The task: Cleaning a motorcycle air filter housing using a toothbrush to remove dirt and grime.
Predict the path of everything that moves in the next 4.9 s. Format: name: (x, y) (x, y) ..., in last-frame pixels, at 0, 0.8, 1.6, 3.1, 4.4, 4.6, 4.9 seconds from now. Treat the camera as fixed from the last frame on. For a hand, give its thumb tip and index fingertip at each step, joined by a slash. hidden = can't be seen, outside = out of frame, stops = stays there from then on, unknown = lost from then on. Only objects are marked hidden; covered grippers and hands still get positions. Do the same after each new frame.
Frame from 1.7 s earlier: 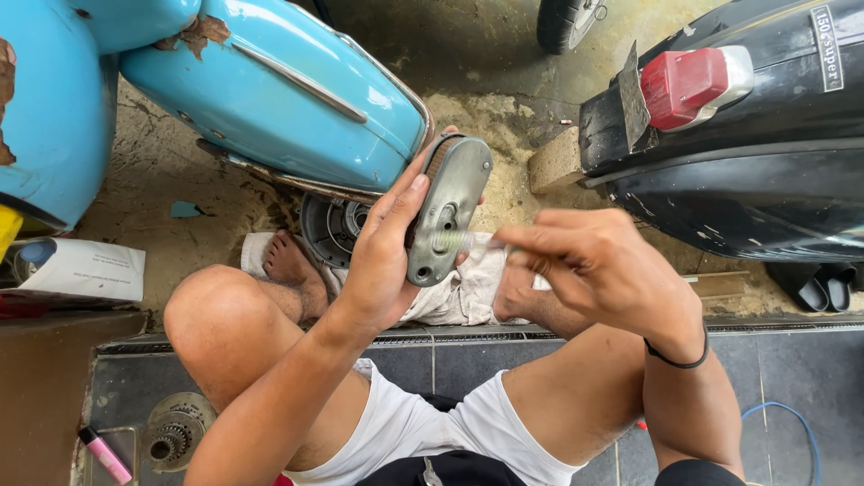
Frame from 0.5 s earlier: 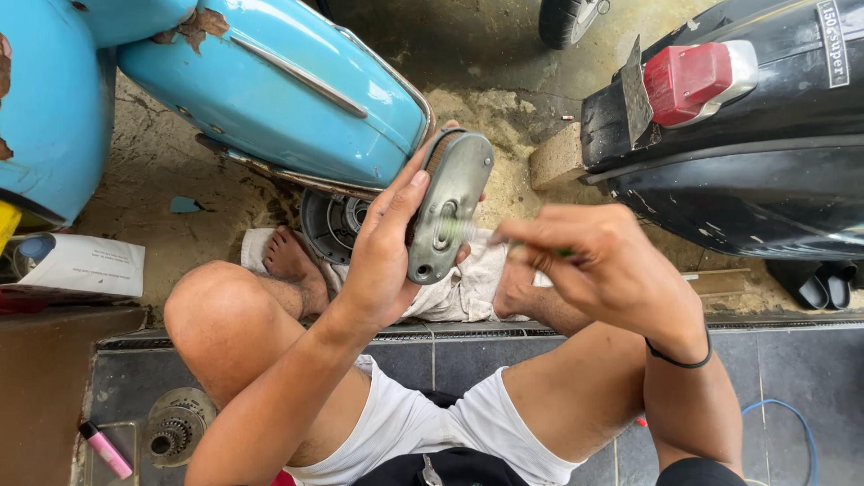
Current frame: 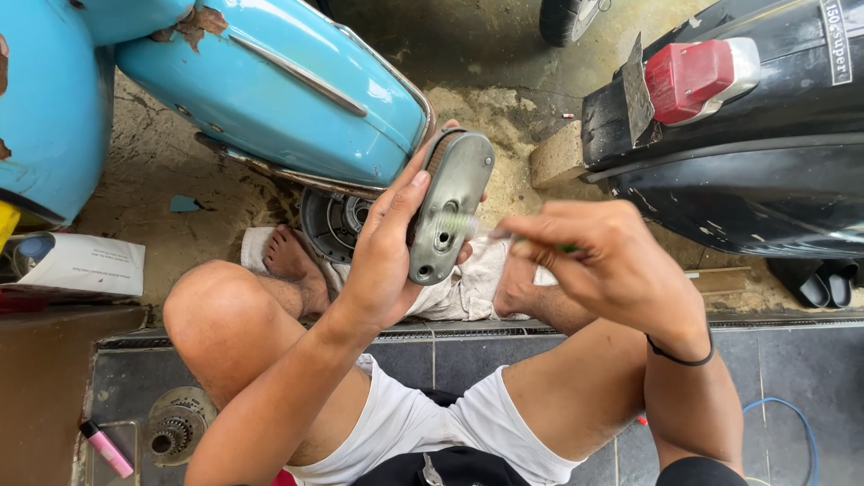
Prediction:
oval grey metal air filter: (451, 207) (452, 210) (450, 206) (452, 200) (452, 224) (449, 225) (449, 232)
green-handled toothbrush: (513, 235) (510, 256) (499, 259) (574, 169) (519, 258) (521, 241) (516, 272)
left hand: (426, 177)/(449, 125) (428, 183)/(454, 130) (422, 182)/(452, 128) (416, 178)/(444, 127) (418, 196)/(457, 152) (415, 194)/(452, 146) (419, 202)/(455, 154)
right hand: (550, 263)/(500, 229) (554, 281)/(494, 252) (530, 281)/(492, 252) (586, 197)/(559, 180) (540, 279)/(507, 250) (550, 259)/(510, 238) (538, 298)/(502, 274)

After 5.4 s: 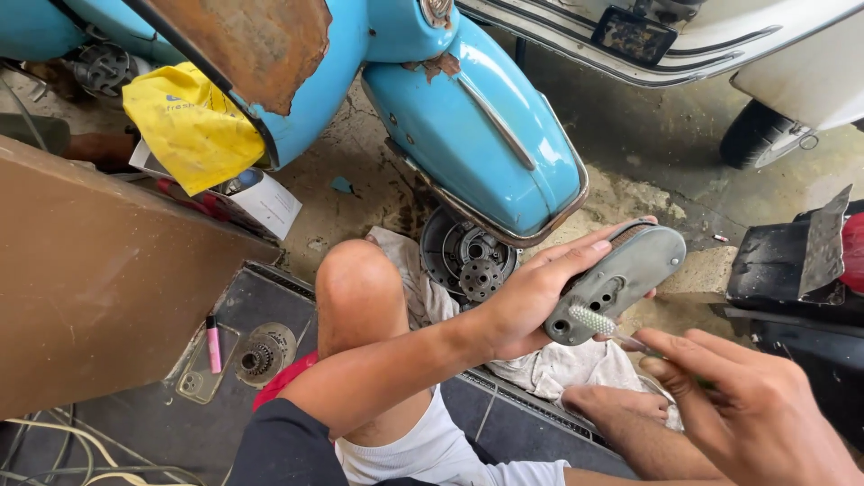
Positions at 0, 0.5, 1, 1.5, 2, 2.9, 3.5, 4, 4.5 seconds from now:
oval grey metal air filter: (616, 283) (610, 273) (600, 275) (606, 274) (606, 271) (606, 265) (646, 271) (771, 265) (771, 283)
green-handled toothbrush: (645, 350) (641, 339) (633, 340) (648, 336) (655, 327) (675, 317) (730, 254) (807, 324) (805, 342)
left hand: (602, 248)/(645, 218) (598, 240)/(637, 210) (584, 244)/(621, 216) (586, 242)/(627, 215) (591, 239)/(630, 209) (591, 232)/(627, 204) (623, 246)/(635, 223) (339, 11)/outside (281, 24)/outside
right hand: (685, 390)/(644, 345) (667, 379)/(638, 335) (656, 366)/(625, 331) (672, 368)/(639, 326) (676, 361)/(645, 317) (694, 347)/(663, 306) (663, 264)/(668, 264) (854, 269)/(811, 288) (847, 289)/(797, 276)

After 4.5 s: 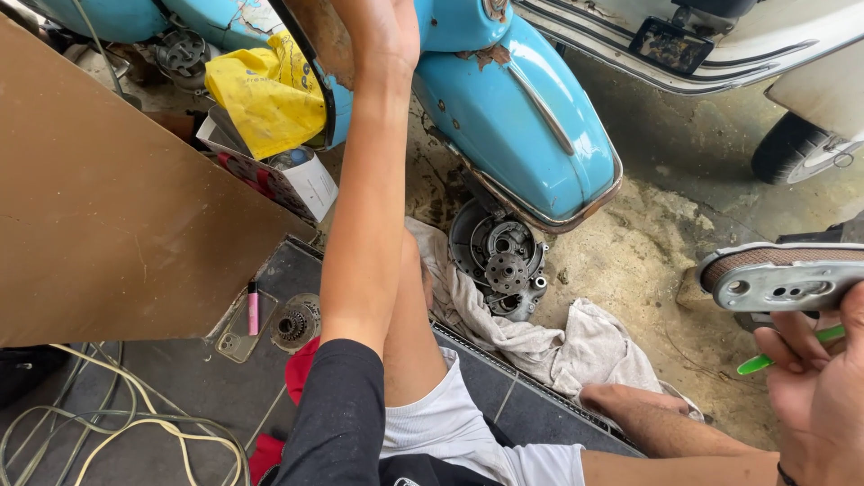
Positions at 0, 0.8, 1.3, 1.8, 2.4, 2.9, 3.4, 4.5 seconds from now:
oval grey metal air filter: (797, 278) (777, 284) (767, 307) (632, 316) (628, 324) (621, 322) (632, 316) (660, 309)
green-handled toothbrush: (828, 335) (812, 335) (802, 355) (697, 323) (691, 328) (686, 320) (694, 321) (720, 320)
right hand: outside/(822, 273) (847, 287)/(795, 273) (839, 314)/(790, 302) (675, 312)/(668, 320) (667, 320)/(660, 328) (662, 315)/(652, 325) (674, 310)/(660, 320) (705, 304)/(691, 315)

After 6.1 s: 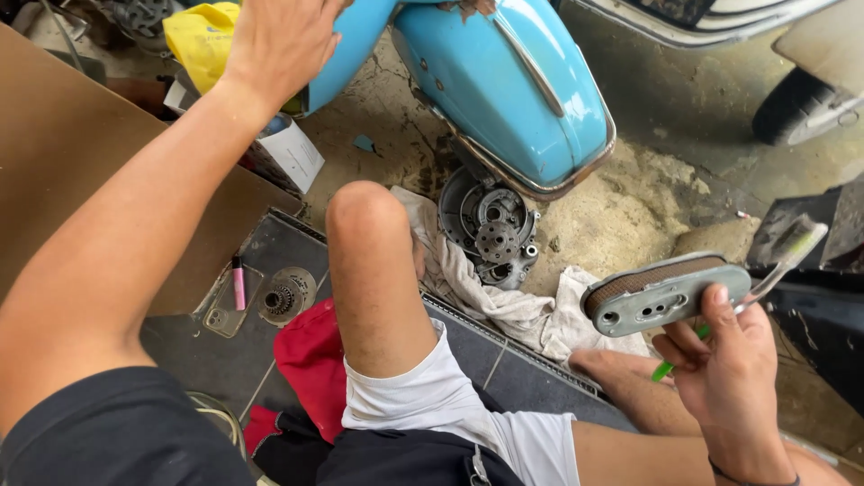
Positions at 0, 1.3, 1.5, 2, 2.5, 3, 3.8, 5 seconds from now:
oval grey metal air filter: (667, 294) (646, 286) (650, 292) (645, 303) (637, 296) (636, 301) (623, 299) (608, 302)
green-handled toothbrush: (738, 305) (783, 249) (786, 281) (775, 284) (727, 295) (796, 284) (770, 291) (794, 288)
left hand: (338, 26)/outside (646, 244)/(656, 293) (651, 254)/(659, 301) (644, 267)/(650, 312) (638, 259)/(651, 297) (637, 262)/(643, 307) (624, 257)/(640, 301) (628, 249)/(651, 306)
right hand: (717, 286)/(705, 302) (821, 201)/(818, 255) (814, 222)/(806, 283) (763, 246)/(797, 284) (717, 259)/(745, 292) (772, 252)/(802, 290) (732, 262)/(769, 291) (768, 254)/(797, 283)

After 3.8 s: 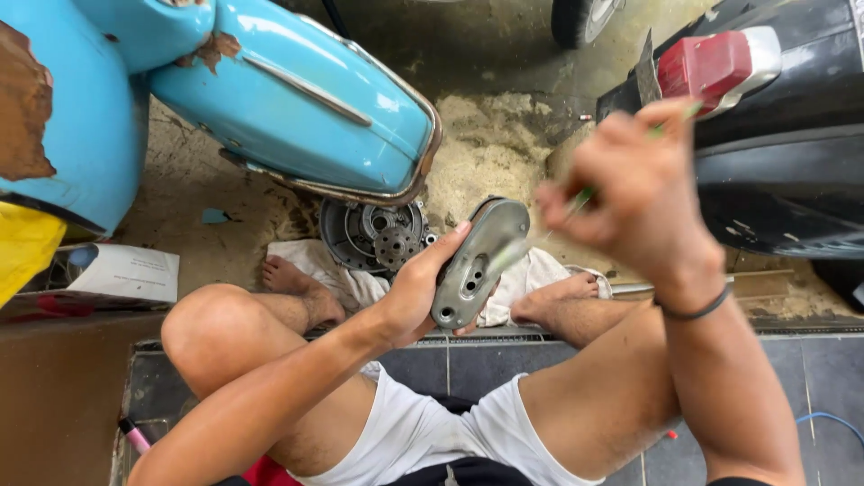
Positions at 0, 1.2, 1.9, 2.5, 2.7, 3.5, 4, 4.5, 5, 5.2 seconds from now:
green-handled toothbrush: (578, 203) (591, 192) (620, 215) (607, 215) (548, 248) (594, 204) (556, 235) (580, 216) (581, 221) (589, 209)
left hand: (459, 227)/(497, 256) (457, 218)/(510, 254) (472, 216)/(511, 262) (476, 220)/(514, 266) (475, 223)/(508, 272) (463, 209)/(511, 249) (462, 215)/(502, 254) (465, 214)/(509, 256) stops
right hand: (539, 189)/(575, 203) (558, 171)/(590, 186) (587, 187)/(609, 206) (582, 189)/(602, 203) (533, 213)/(555, 224) (569, 172)/(593, 196) (530, 205)/(553, 221) (561, 184)/(583, 208) (546, 195)/(575, 217) (565, 179)/(586, 205)

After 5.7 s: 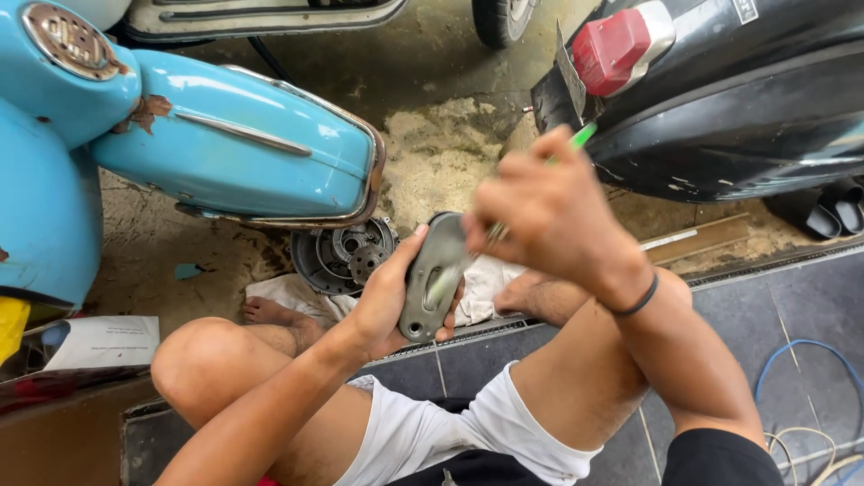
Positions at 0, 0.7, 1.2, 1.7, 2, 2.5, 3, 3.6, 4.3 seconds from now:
green-handled toothbrush: (498, 228) (504, 221) (506, 215) (530, 185) (540, 172) (493, 229) (514, 203) (490, 239) (500, 225)
right hand: (471, 202)/(497, 218) (477, 193)/(502, 209) (484, 184)/(505, 198) (502, 167)/(523, 188) (508, 153)/(533, 176) (464, 199)/(497, 216) (487, 176)/(518, 197) (461, 212)/(493, 227) (468, 196)/(507, 219)

